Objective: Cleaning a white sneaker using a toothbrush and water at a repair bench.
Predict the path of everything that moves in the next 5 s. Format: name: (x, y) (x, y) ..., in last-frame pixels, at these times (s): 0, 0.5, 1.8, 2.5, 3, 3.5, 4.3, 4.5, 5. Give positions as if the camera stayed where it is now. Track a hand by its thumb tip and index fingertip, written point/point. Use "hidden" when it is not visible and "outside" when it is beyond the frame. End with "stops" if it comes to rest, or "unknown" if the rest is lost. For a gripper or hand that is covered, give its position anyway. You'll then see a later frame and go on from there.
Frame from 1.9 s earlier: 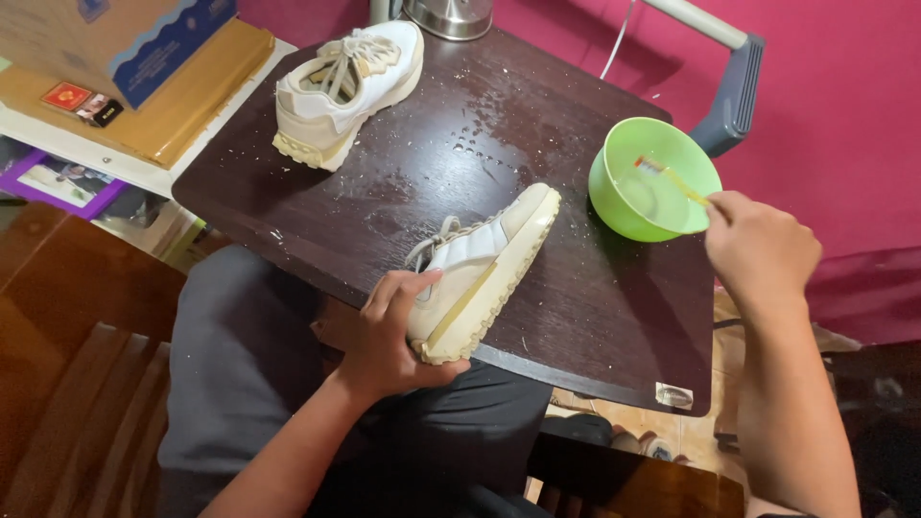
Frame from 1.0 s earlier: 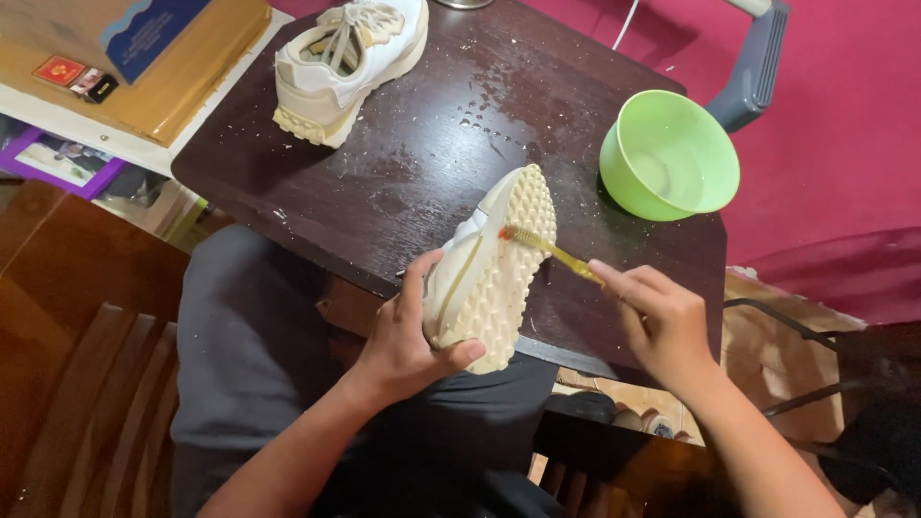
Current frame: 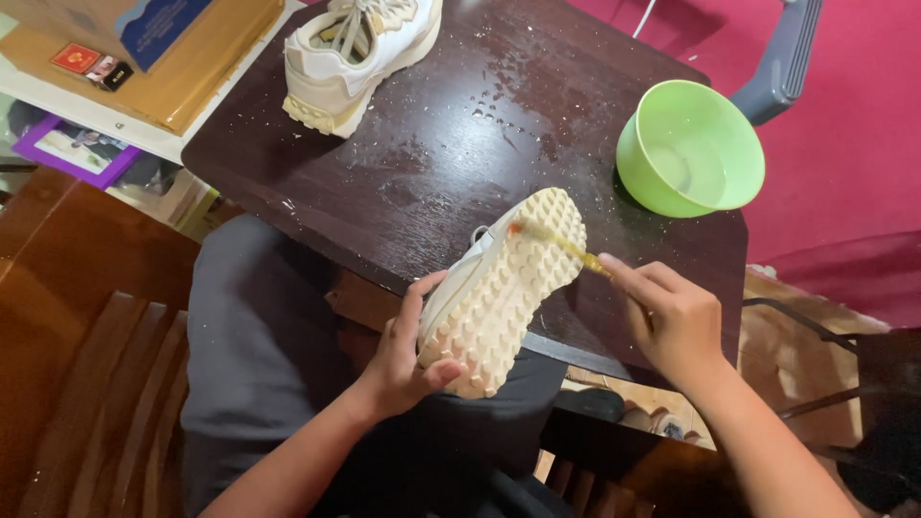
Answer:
white sneaker with studded sole: (498, 294) (491, 333) (491, 339) (494, 337) (503, 340) (501, 338) (486, 345) stops
yellow toothbrush: (567, 246) (594, 232) (564, 266) (506, 377) (511, 379) (502, 429) (516, 372) (546, 308) (555, 294)
left hand: (458, 366)/(444, 277) (426, 419)/(427, 319) (429, 432)/(425, 329) (448, 422)/(438, 326) (457, 451)/(442, 324) (462, 452)/(442, 320) (416, 421)/(435, 326) (419, 428)/(434, 331) (415, 446)/(431, 340)
right hand: (634, 297)/(596, 274) (635, 325)/(602, 283) (612, 319)/(583, 293) (585, 374)/(549, 353) (586, 388)/(553, 361) (584, 410)/(544, 399) (596, 370)/(557, 352) (615, 349)/(578, 319) (610, 338)/(579, 314)

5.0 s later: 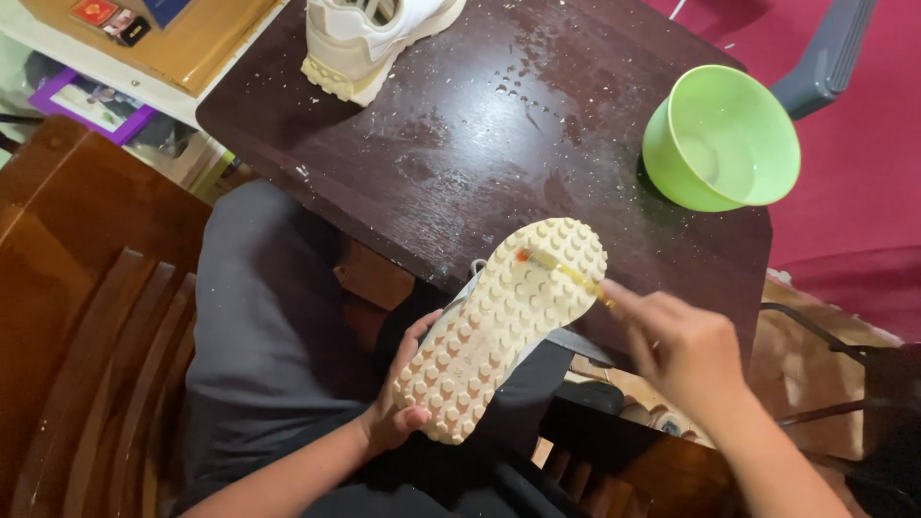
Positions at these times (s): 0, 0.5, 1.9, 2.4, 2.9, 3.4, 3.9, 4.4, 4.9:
yellow toothbrush: (573, 276) (590, 259) (618, 257) (616, 263) (602, 279) (579, 294) (575, 299) (577, 305) (578, 307)
left hand: (422, 417)/(442, 315) (415, 415)/(443, 318) (407, 411)/(444, 321) (403, 406)/(445, 320) (402, 402)/(444, 320) (408, 406)/(443, 319) (401, 428)/(447, 322) (405, 412)/(448, 317) (411, 407)/(450, 317)
right hand: (626, 325)/(596, 298) (640, 314)/(614, 283) (673, 317)/(635, 282) (682, 330)/(645, 281) (669, 333)/(631, 296) (646, 346)/(609, 308) (648, 346)/(612, 309) stops

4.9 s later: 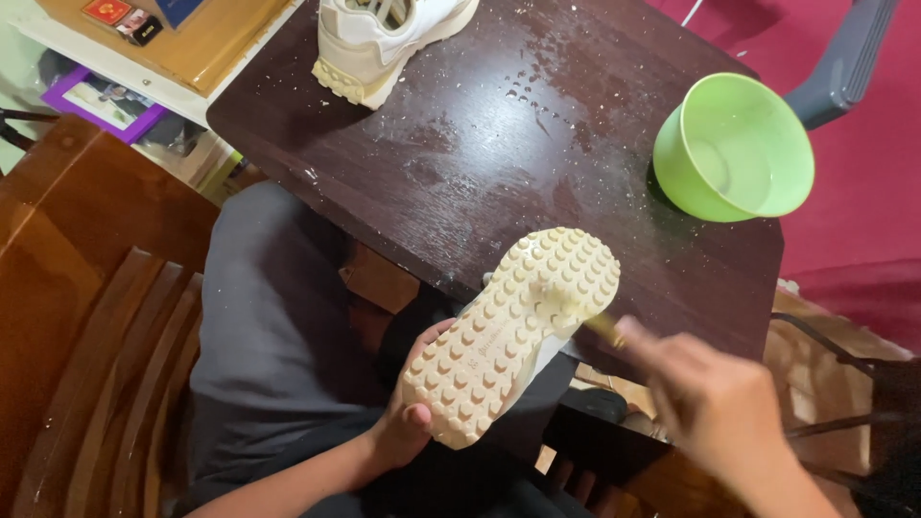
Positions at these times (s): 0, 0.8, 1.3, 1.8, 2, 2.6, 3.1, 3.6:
white sneaker with studded sole: (509, 337) (511, 337) (513, 336) (506, 322) (499, 319) stops
yellow toothbrush: (589, 317) (572, 337) (573, 339) (605, 303) (641, 278) (593, 313) (596, 293) (617, 256)
left hand: (421, 414)/(459, 324) (420, 413)/(459, 324) (421, 409)/(459, 323) (399, 364)/(455, 323) (383, 352)/(448, 318) (392, 357)/(463, 330) (389, 360)/(484, 355) (391, 364)/(485, 360)
right hand: (661, 362)/(626, 324) (653, 372)/(618, 336) (655, 376)/(620, 338) (681, 357)/(648, 319) (694, 345)/(673, 305) (682, 359)/(651, 318) (674, 342)/(642, 300) (671, 316)/(651, 276)

